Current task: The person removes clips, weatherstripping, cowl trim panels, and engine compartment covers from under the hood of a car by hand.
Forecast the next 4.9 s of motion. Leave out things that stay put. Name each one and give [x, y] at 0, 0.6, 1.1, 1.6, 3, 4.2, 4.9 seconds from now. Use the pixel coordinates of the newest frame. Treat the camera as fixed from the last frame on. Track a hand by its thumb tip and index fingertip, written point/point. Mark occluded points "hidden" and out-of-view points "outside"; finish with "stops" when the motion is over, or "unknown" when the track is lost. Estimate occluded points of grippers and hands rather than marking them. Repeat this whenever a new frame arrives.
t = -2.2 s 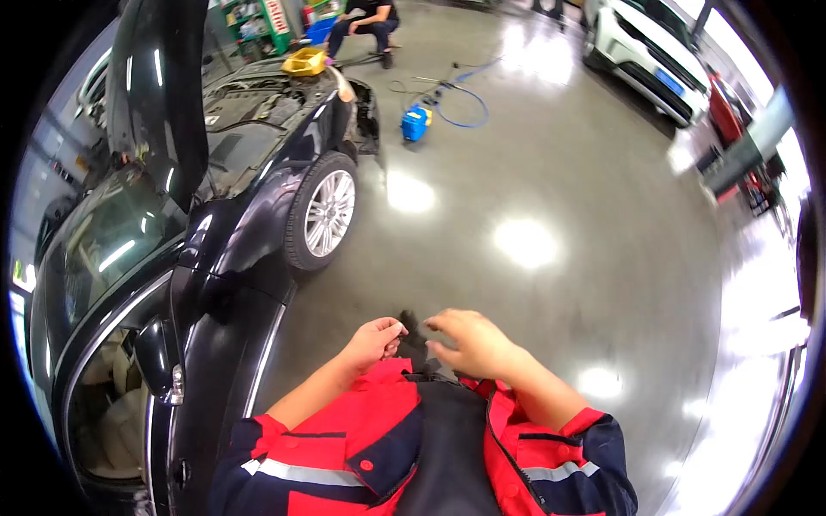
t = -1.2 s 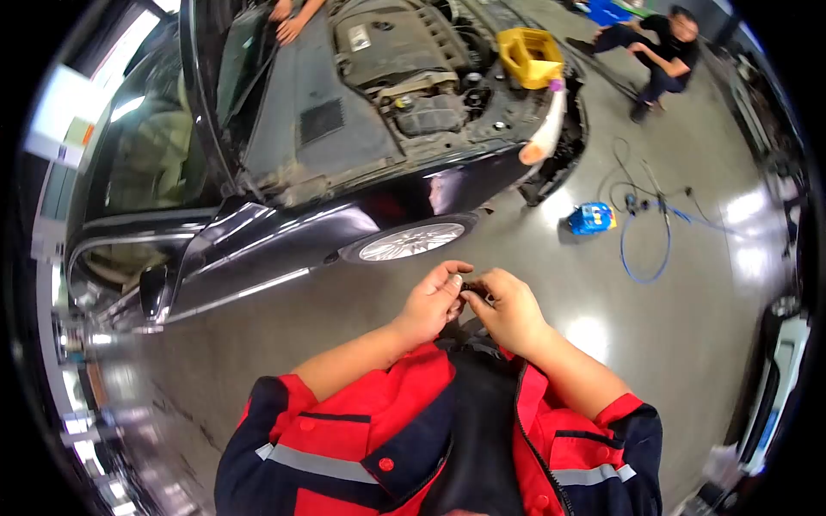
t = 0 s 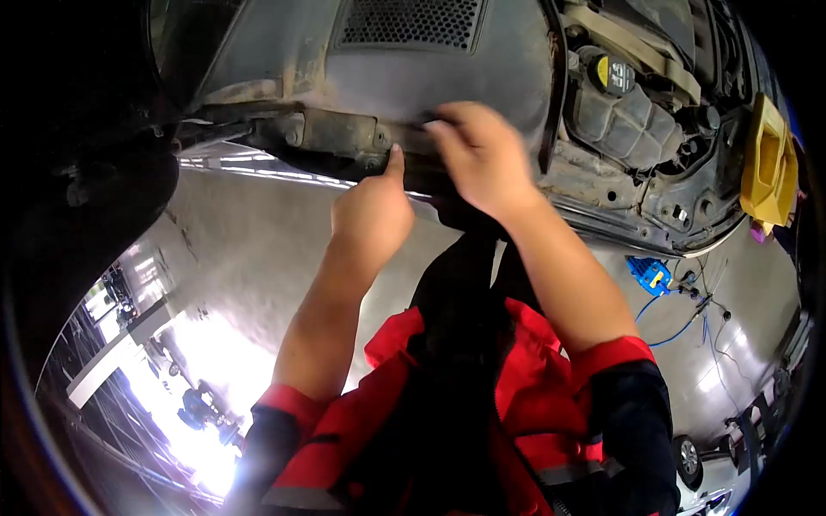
small black plastic clip: [427, 120] [542, 80] [451, 95] [375, 118] hidden hidden hidden
left hand: [393, 193]/[391, 154] [392, 191]/[390, 150] [394, 195]/[394, 160] [396, 197]/[396, 197] [400, 193]/[396, 185] [395, 198]/[395, 197] [419, 193]/[412, 172]
right hand: [438, 128]/[443, 113] [545, 88]/[551, 76] [441, 156]/[431, 142] [403, 149]/[392, 141] [385, 158]/[382, 151] [389, 148]/[392, 143] [380, 151]/[380, 136]

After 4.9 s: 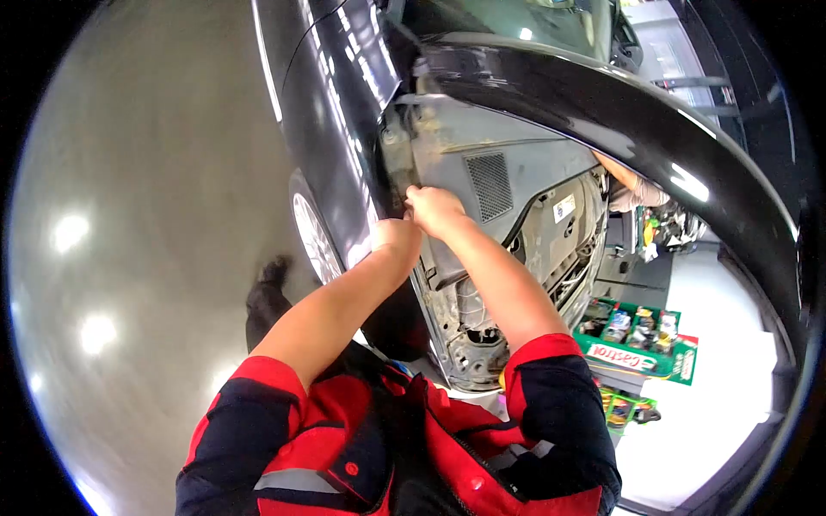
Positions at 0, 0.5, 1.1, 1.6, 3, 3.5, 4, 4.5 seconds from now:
left hand: [404, 243]/[404, 230] [405, 253]/[403, 224] [410, 252]/[409, 244] [408, 252]/[404, 220] [456, 269]/[455, 288] [506, 304]/[500, 324] [533, 300]/[524, 312] [558, 237]/[546, 230]
right hand: [413, 208]/[417, 202] [413, 208]/[420, 204] [411, 201]/[416, 200] [420, 218]/[417, 194] [439, 316]/[453, 292] [505, 346]/[512, 337] [538, 325]/[538, 321] [566, 255]/[558, 257]

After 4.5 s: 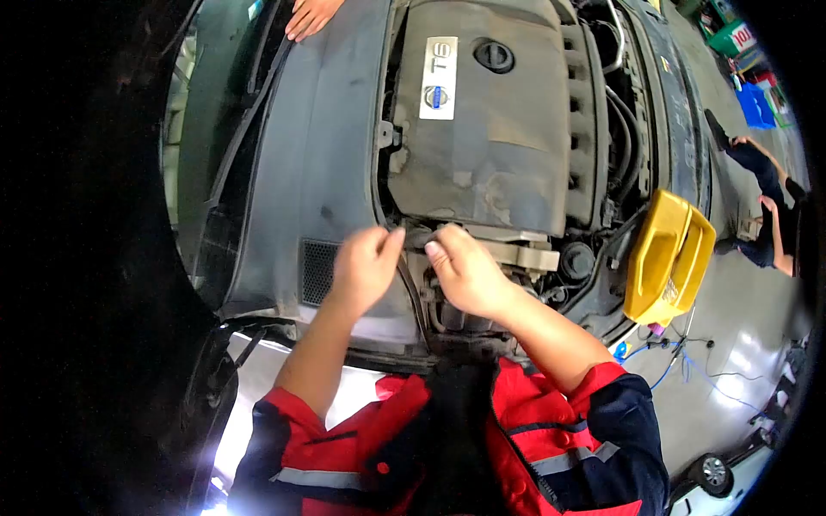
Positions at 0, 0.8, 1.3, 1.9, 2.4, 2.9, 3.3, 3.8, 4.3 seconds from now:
left hand: [402, 234]/[384, 253] [376, 152]/[359, 152] [378, 152]/[361, 152] [380, 147]/[363, 149] [379, 153]/[359, 152] stops
right hand: [429, 249]/[438, 248] [385, 148]/[394, 145] [387, 137]/[393, 132] [389, 143]/[390, 142] [393, 111]/[405, 119] [379, 129]/[383, 134] [377, 137]/[384, 129] [379, 123]/[378, 120] [382, 131]/[387, 129]

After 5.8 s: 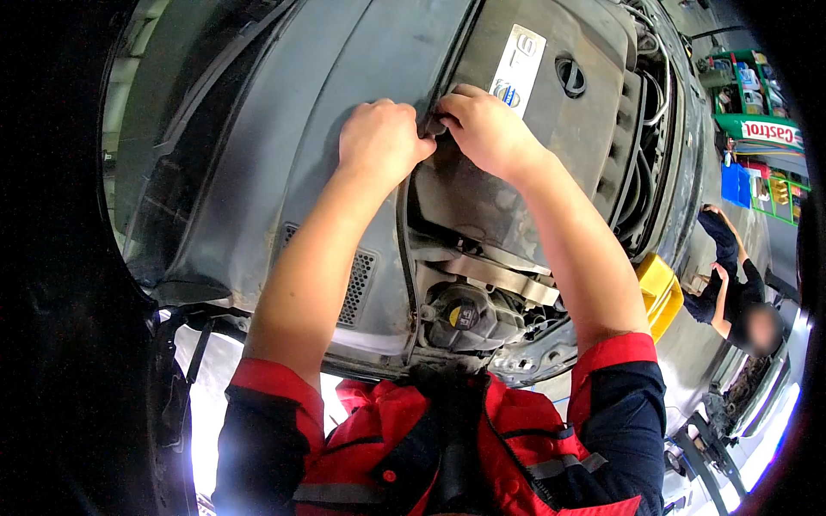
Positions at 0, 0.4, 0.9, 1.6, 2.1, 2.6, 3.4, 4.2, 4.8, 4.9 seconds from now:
yellow cut-open plastic jug: [658, 294] [658, 294] [658, 294] [658, 294] [658, 294] [658, 294] [651, 379] [599, 438] [526, 440] [519, 432]
small clear plastic bag with label: hidden hidden hidden hidden hidden hidden [622, 364] [560, 395] [542, 403] [538, 405]
left hand: [427, 141]/[398, 127] [427, 139]/[398, 126] [429, 141]/[397, 129] [423, 144]/[399, 126] [430, 144]/[397, 127] [442, 146]/[400, 130] [430, 398]/[409, 399] [532, 422]/[522, 411] [474, 440]/[463, 433] [463, 435]/[451, 429]
right hand: [447, 119]/[445, 112] [445, 124]/[442, 117] [447, 126]/[444, 121] [441, 111]/[442, 119] [437, 112]/[440, 115] [489, 287]/[492, 280] [598, 371]/[600, 363] [537, 457]/[546, 450] [528, 457]/[536, 448] [541, 497]/[553, 491]

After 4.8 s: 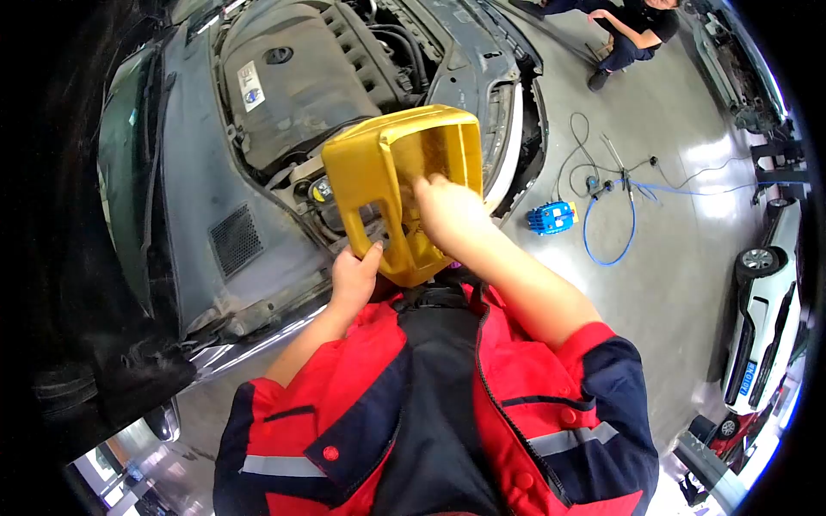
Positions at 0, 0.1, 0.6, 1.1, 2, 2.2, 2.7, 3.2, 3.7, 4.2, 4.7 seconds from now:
yellow cut-open plastic jug: [403, 191] [397, 194] [353, 187] [193, 161] stops
small clear plastic bag with label: [422, 173] [413, 175] [379, 204] hidden hidden hidden hidden hidden hidden hidden hidden
small black plastic clip: hidden hidden hidden hidden [657, 246] [687, 211] [692, 131] [658, 31] outside outside outside
left hand: [377, 241]/[375, 251] [368, 247]/[366, 257] [320, 234]/[326, 247] [164, 216]/[178, 217] [646, 213]/[643, 223] [683, 197]/[682, 204] [688, 125]/[687, 129] [656, 27]/[657, 36] outside outside outside
right hand: [429, 203]/[428, 190] [435, 193]/[432, 173] [414, 258]/[417, 213] [509, 292]/[518, 277] [655, 251]/[652, 242] [693, 226]/[692, 213] [697, 135]/[696, 131] [658, 32]/[662, 34] outside outside outside

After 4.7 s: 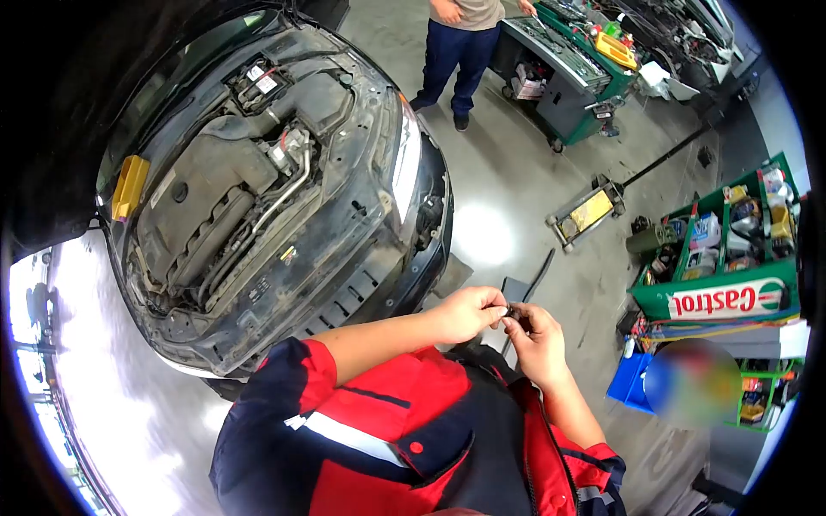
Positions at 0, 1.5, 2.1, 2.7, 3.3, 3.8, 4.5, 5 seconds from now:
small black plastic clip: [510, 312] [424, 64] [365, 22] [326, 28] [228, 56] [206, 96] [222, 105] [188, 131]
left hand: [504, 311]/[502, 316] [426, 71]/[429, 74] [367, 25]/[371, 27] [330, 31]/[332, 32] [230, 66]/[232, 73] [216, 105]/[209, 115] [224, 100]/[223, 105] [218, 123]/[216, 126]
right hand: [506, 323]/[511, 311] [430, 56]/[421, 58] [368, 16]/[361, 19] [330, 21]/[322, 25] [232, 54]/[227, 57] [208, 95]/[204, 98] [225, 100]/[219, 104] [191, 130]/[183, 133]

